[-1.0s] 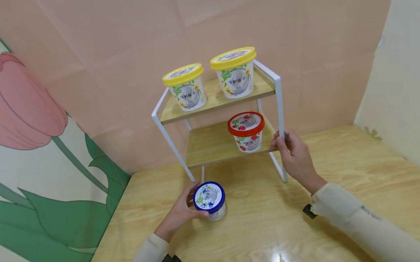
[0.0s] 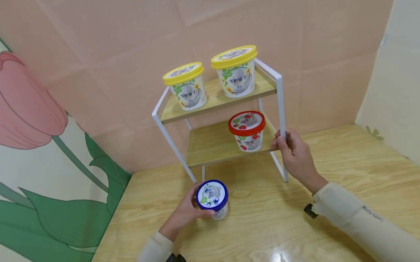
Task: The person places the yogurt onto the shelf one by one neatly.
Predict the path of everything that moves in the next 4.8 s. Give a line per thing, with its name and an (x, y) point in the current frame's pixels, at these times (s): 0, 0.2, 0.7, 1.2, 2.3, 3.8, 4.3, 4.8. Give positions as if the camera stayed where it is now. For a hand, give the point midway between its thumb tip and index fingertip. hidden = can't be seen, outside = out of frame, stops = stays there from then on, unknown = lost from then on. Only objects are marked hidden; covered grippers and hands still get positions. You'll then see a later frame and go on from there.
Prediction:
yogurt cup with blue lid: (213, 199) (213, 199) (214, 198) (214, 197) (211, 197) (206, 192) (202, 190) (200, 187)
left hand: (218, 197) (218, 196) (217, 197) (218, 194) (214, 195) (208, 189) (205, 187) (203, 184)

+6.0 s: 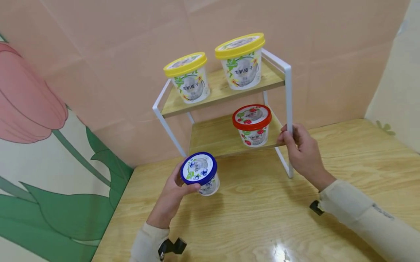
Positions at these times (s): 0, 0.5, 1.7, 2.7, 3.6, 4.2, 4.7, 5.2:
yogurt cup with blue lid: (201, 173) (201, 168) (201, 157) (205, 152) (209, 147) (210, 143) (210, 139) (212, 136)
left hand: (201, 170) (202, 164) (201, 154) (203, 150) (206, 144) (207, 143) (208, 143) (213, 143)

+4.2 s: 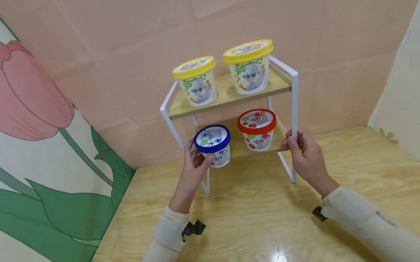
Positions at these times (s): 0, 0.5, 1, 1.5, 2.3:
left hand: (212, 145) (213, 146) (218, 146) (215, 157) (194, 195)

